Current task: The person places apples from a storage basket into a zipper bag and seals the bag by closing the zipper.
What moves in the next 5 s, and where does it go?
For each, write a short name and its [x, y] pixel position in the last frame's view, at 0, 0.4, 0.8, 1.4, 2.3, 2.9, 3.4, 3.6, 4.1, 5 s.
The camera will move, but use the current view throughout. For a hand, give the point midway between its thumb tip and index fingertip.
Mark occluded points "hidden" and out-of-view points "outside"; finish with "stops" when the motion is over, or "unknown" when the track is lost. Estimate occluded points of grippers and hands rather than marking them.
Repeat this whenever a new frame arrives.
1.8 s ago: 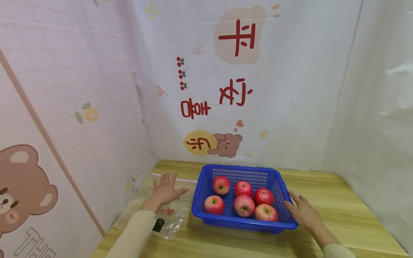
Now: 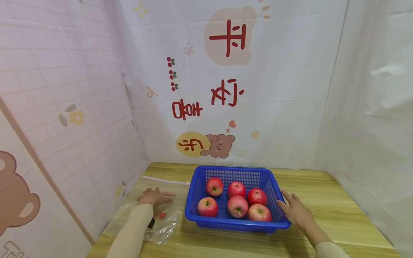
clear zipper bag: [154, 209] [154, 209] [156, 208] [158, 208] hidden [164, 193] [162, 179] [164, 177] [166, 169] [181, 170]
left hand: [164, 196] [149, 196] [140, 202] [137, 207] unknown

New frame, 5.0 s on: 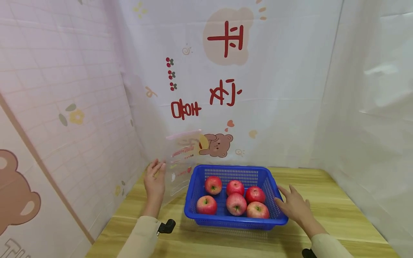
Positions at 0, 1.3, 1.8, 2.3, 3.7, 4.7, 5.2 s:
clear zipper bag: [181, 163] [202, 168] [206, 186] [208, 186] [206, 178] [196, 187] [195, 186]
left hand: [164, 164] [187, 187] [191, 188] [192, 185] [191, 192] [202, 168] [204, 168]
right hand: [278, 193] [221, 157] [231, 176] [226, 191] [221, 174] [207, 170] [205, 169]

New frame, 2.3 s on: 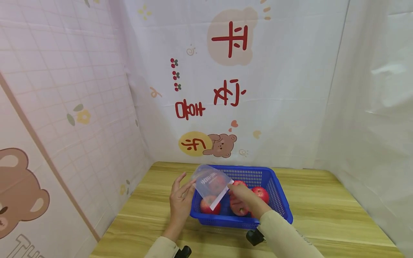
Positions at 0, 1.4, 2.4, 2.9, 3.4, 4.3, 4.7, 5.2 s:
clear zipper bag: [211, 186] [209, 178] [199, 187] [198, 186] [196, 187] [195, 180] [192, 176] [190, 187]
left hand: [195, 185] [194, 191] [205, 168] [207, 167] [199, 167] [176, 152] [179, 154] [178, 157]
right hand: [229, 192] [224, 174] [210, 170] [209, 168] [218, 173] [226, 184] [218, 186] [223, 187]

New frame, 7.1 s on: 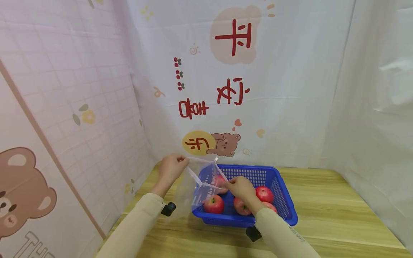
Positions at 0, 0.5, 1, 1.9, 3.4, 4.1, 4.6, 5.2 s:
clear zipper bag: [197, 186] [197, 180] [197, 179] [194, 179] [204, 179] [199, 180] stops
left hand: [188, 161] [190, 161] [189, 161] [187, 161] [200, 165] [185, 170] [183, 163] [185, 164]
right hand: [226, 188] [231, 185] [248, 183] [262, 194] [220, 183] [220, 186] [220, 189] [216, 185]

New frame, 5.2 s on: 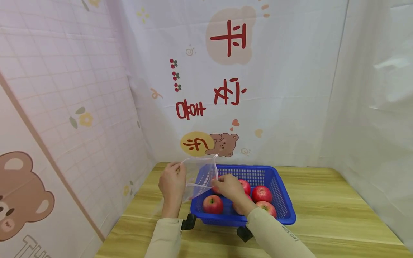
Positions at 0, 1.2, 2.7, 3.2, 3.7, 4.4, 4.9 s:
red-yellow apple: [267, 209] [267, 209] [261, 210] [260, 209] [255, 209] [251, 209] [252, 206]
right hand: [214, 185] [249, 184] [255, 201] [258, 206] [255, 209] [252, 210] [253, 203]

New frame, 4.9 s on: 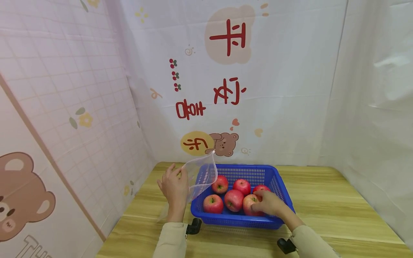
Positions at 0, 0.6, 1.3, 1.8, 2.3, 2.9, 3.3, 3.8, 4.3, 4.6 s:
clear zipper bag: [197, 181] [198, 180] [201, 180] [200, 181] [199, 184] [203, 186] [203, 186] [203, 186] [194, 179] [190, 180]
red-yellow apple: [253, 205] [249, 186] [232, 166] [217, 166] [208, 171] [209, 188] [208, 189] [208, 189] [194, 182] [186, 191]
left hand: [183, 169] [185, 169] [188, 169] [189, 170] [190, 170] [191, 169] [190, 168] [189, 168] [177, 167] [171, 168]
right hand: [253, 203] [251, 182] [234, 162] [219, 161] [209, 166] [213, 165] [222, 172] [221, 195] [212, 175] [206, 171]

